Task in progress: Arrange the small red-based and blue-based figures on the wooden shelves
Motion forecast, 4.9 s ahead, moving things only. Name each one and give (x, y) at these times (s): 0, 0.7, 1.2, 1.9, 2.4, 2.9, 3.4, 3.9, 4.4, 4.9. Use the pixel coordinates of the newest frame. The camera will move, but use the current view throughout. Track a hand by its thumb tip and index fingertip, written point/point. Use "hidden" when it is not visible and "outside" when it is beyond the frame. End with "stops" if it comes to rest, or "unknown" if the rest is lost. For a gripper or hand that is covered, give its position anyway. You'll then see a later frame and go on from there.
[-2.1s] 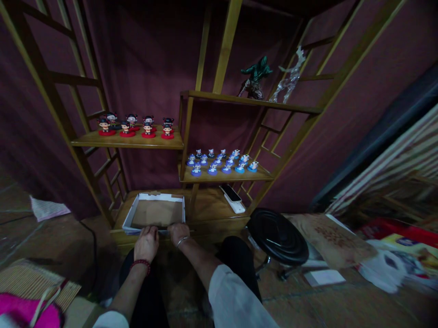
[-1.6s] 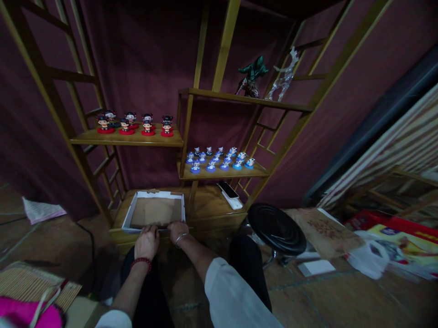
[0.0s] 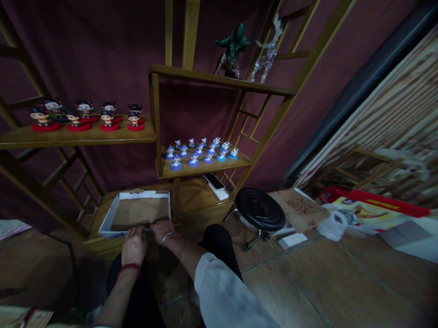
left hand: (141, 233)/(146, 228) (143, 231)/(146, 225) (139, 232)/(143, 224) (134, 228)/(137, 227) (134, 228)/(138, 227) (130, 230)/(135, 225) (129, 230)/(135, 225) (122, 226)/(130, 219) (47, 171)/(52, 155) (14, 131)/(24, 122)

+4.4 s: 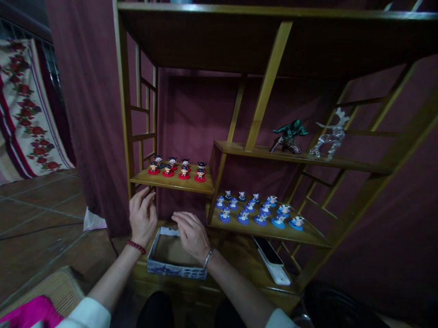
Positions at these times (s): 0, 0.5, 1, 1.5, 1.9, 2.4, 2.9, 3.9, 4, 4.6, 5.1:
left hand: (151, 204)/(155, 194) (147, 178)/(150, 173) (159, 171)/(142, 157) (159, 171)/(148, 160) (158, 172)/(148, 163) (157, 178)/(152, 165) (168, 178)/(170, 172) (171, 177)/(174, 173) stops
right hand: (179, 226)/(170, 219) (173, 193)/(165, 184) (173, 190)/(165, 183) (174, 190)/(165, 183) (174, 190)/(166, 183) (174, 189)/(166, 183) (176, 187)/(168, 180) (177, 188)/(168, 184) stops

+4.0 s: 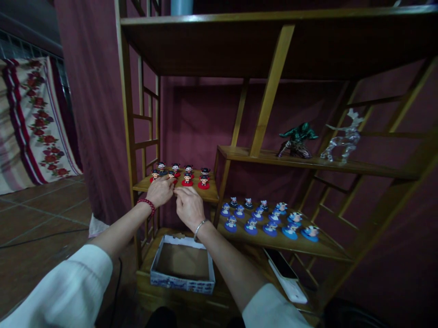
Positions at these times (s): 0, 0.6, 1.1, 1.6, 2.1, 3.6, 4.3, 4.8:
left hand: (173, 184)/(176, 180) (172, 184)/(176, 181) (172, 185)/(176, 182) (176, 197)/(183, 189) (189, 188)/(189, 184) (192, 184)/(193, 185) (192, 189)/(193, 186) (204, 190)/(207, 188)
right hand: (180, 196)/(171, 192) (180, 196)/(172, 192) (181, 197)/(171, 192) (186, 199)/(176, 193) (197, 203)/(187, 193) (196, 203)/(187, 196) (199, 203)/(190, 194) (208, 211)/(199, 199)

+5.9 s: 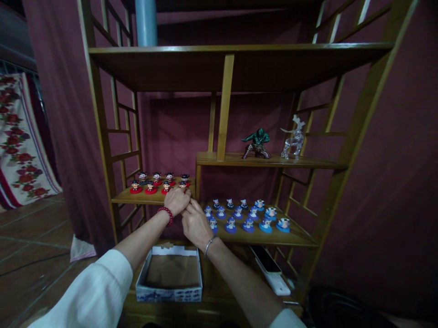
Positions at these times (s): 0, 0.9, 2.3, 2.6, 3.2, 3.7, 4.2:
left hand: (189, 190)/(188, 195) (182, 196)/(185, 194) (147, 209)/(151, 196) stops
right hand: (183, 216)/(175, 211) (186, 213)/(175, 208) (185, 185)/(183, 181) (181, 188)/(181, 182) (183, 184)/(182, 182) (184, 186)/(183, 182) (182, 181)/(180, 173)

